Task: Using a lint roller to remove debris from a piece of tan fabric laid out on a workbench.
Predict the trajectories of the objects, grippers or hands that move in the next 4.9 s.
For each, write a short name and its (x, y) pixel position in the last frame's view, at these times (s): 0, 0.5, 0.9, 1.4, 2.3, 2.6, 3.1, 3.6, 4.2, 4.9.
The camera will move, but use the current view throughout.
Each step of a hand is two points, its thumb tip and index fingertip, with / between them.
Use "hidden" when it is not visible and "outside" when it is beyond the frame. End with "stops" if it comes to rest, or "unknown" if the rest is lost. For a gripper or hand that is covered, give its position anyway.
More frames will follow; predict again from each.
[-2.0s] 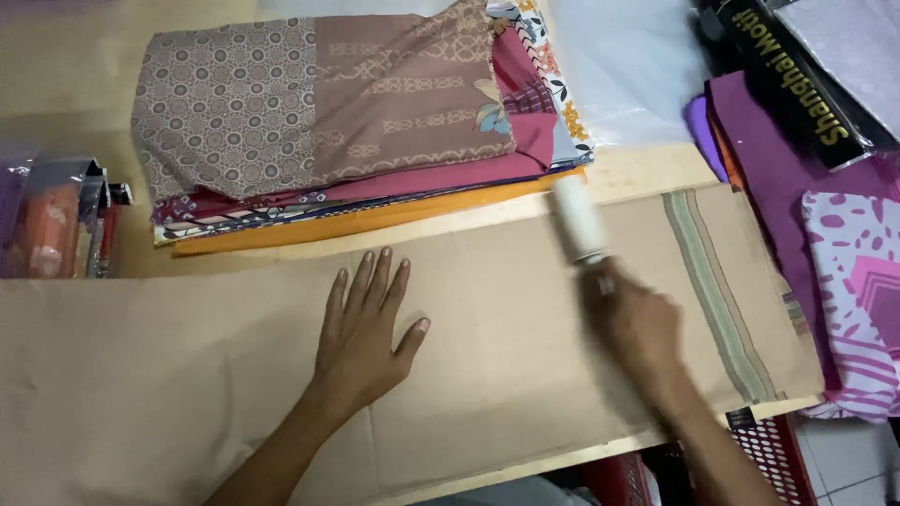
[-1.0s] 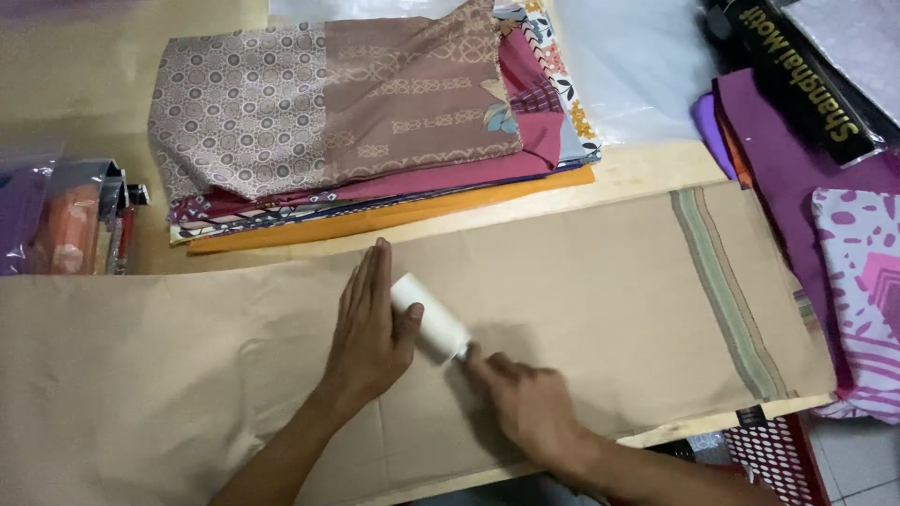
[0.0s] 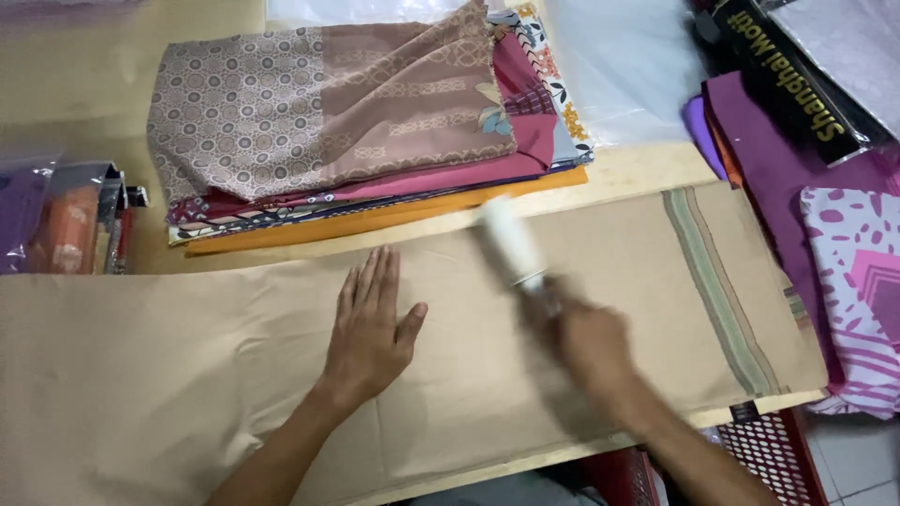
white lint roller: (515, 245) (562, 226) (739, 207) (412, 302) (715, 198) (446, 260) (574, 200) (728, 185) (447, 277) (724, 208)
left hand: (422, 304)/(395, 249) (429, 309)/(409, 260) (426, 309)/(410, 256) (407, 296)/(367, 240) (416, 297)/(389, 248) (409, 294)/(365, 243) (420, 297)/(384, 255) (418, 300)/(383, 251) (418, 306)/(388, 246) (435, 324)/(423, 265)
right hand: (547, 315)/(552, 289) (599, 301)/(597, 286) (730, 254)/(742, 257) (461, 362)/(454, 330) (709, 249)/(716, 244) (489, 323)/(489, 295) (595, 266)/(594, 251) (715, 236)/(728, 243) (501, 362)/(479, 310) (715, 269)/(731, 259)

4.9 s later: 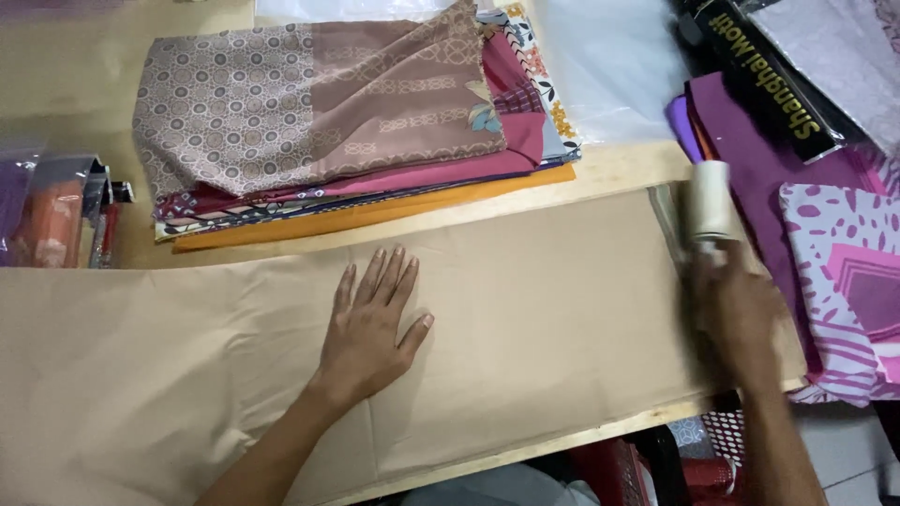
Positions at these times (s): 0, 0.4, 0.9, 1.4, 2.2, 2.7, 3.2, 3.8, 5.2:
white lint roller: (709, 204) (404, 321) (612, 210) (682, 202) (629, 217) (644, 212) (447, 300) (740, 211) (729, 190)
left hand: (428, 317)/(416, 258) (394, 295)/(354, 231) (430, 314)/(414, 258) (425, 312)/(412, 256) (441, 329)/(429, 268) (434, 324)/(424, 265) (413, 306)/(397, 245) (430, 318)/(419, 261) (421, 309)/(412, 254)
right hand: (701, 263)/(716, 254) (452, 380)/(440, 345) (618, 271)/(624, 265) (675, 269)/(687, 253) (634, 273)/(645, 269) (643, 276)/(654, 264) (504, 370)/(487, 329) (737, 258)/(747, 253) (722, 239)/(734, 239)

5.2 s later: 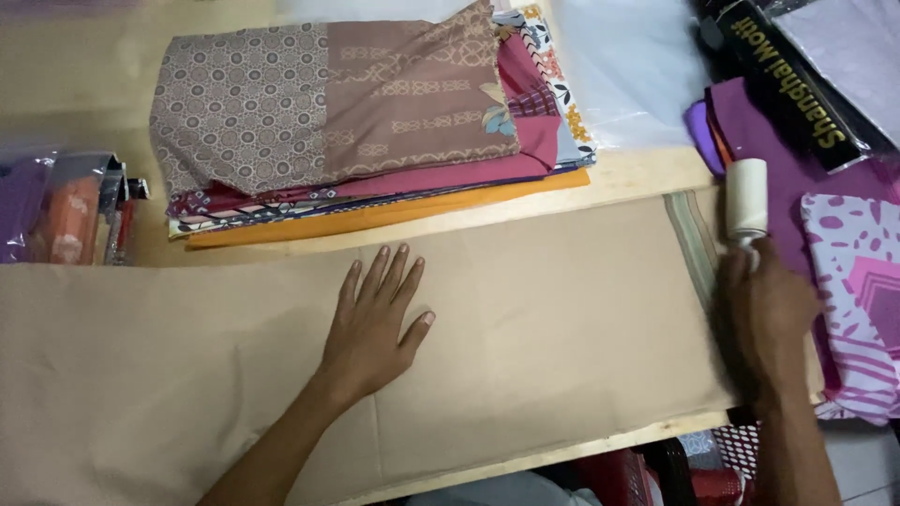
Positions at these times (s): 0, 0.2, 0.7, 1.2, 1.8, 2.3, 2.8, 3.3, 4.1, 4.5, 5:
white lint roller: (747, 202) (620, 213) (492, 272) (752, 210) (437, 305) (723, 203) (545, 222) (548, 229) (455, 270) (495, 256) (755, 214)
left hand: (430, 316)/(422, 261) (423, 305)/(412, 255) (420, 307)/(411, 253) (421, 308)/(411, 253) (407, 297)/(391, 240) (425, 309)/(415, 255) (417, 299)/(399, 250) (427, 313)/(421, 258) (414, 300)/(396, 245) (426, 311)/(414, 253) (425, 309)/(415, 256)
right hand: (738, 252)/(750, 252) (654, 294)/(651, 264) (543, 342)/(534, 309) (741, 258)/(756, 260) (478, 365)/(481, 328) (722, 251)/(731, 253) (581, 298)/(580, 291) (578, 306)/(582, 292) (515, 347)/(503, 312) (535, 334)/(528, 301) (747, 263)/(756, 265)

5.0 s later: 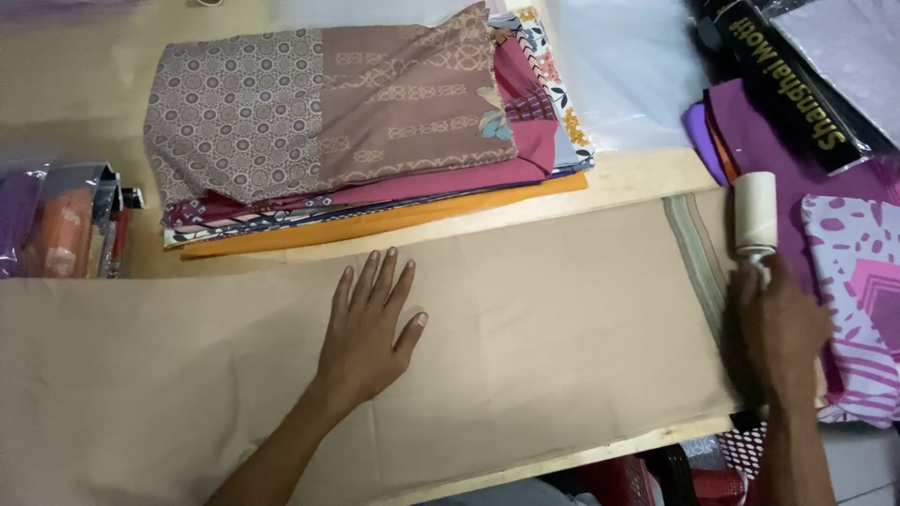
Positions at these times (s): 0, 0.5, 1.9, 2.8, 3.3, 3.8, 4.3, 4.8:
white lint roller: (755, 215) (409, 348) (465, 327) (573, 298) (593, 301) (765, 278) (481, 422) (782, 311)
left hand: (423, 316)/(412, 262) (395, 308)/(368, 245) (397, 303)/(375, 248) (419, 313)/(411, 264) (466, 361)/(474, 302) (466, 366)/(472, 309) (457, 347)/(464, 301) (495, 429)/(508, 347)
right hand: (747, 265)/(756, 266) (465, 410)/(445, 367) (530, 408)/(506, 364) (595, 380)/(610, 364) (624, 383)/(624, 364) (755, 338)/(769, 344) (589, 446)/(601, 411) (774, 376)/(783, 377)

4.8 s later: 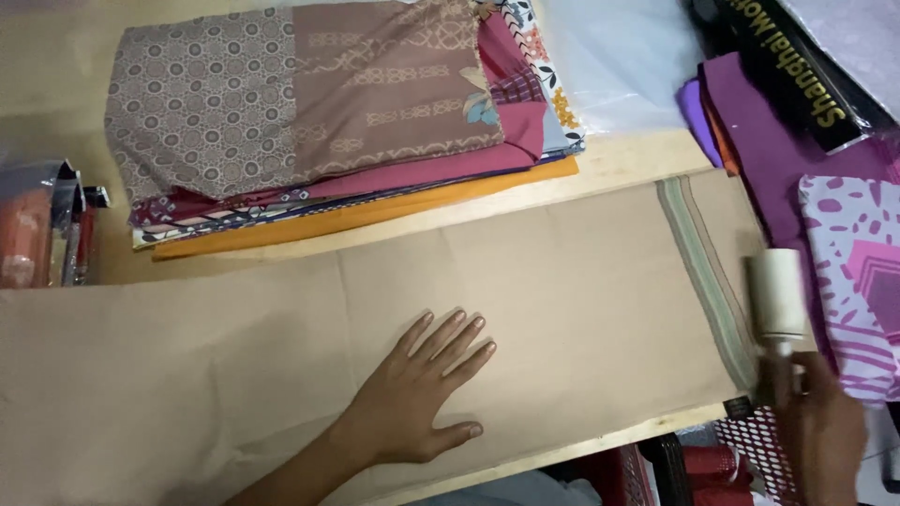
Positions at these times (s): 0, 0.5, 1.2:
white lint roller: (776, 299) (551, 377) (792, 325)
left hand: (483, 432)/(495, 348) (476, 462)/(480, 331) (488, 480)/(509, 366)
right hand: (767, 366)/(776, 367) (615, 448)/(620, 417) (783, 384)/(796, 393)

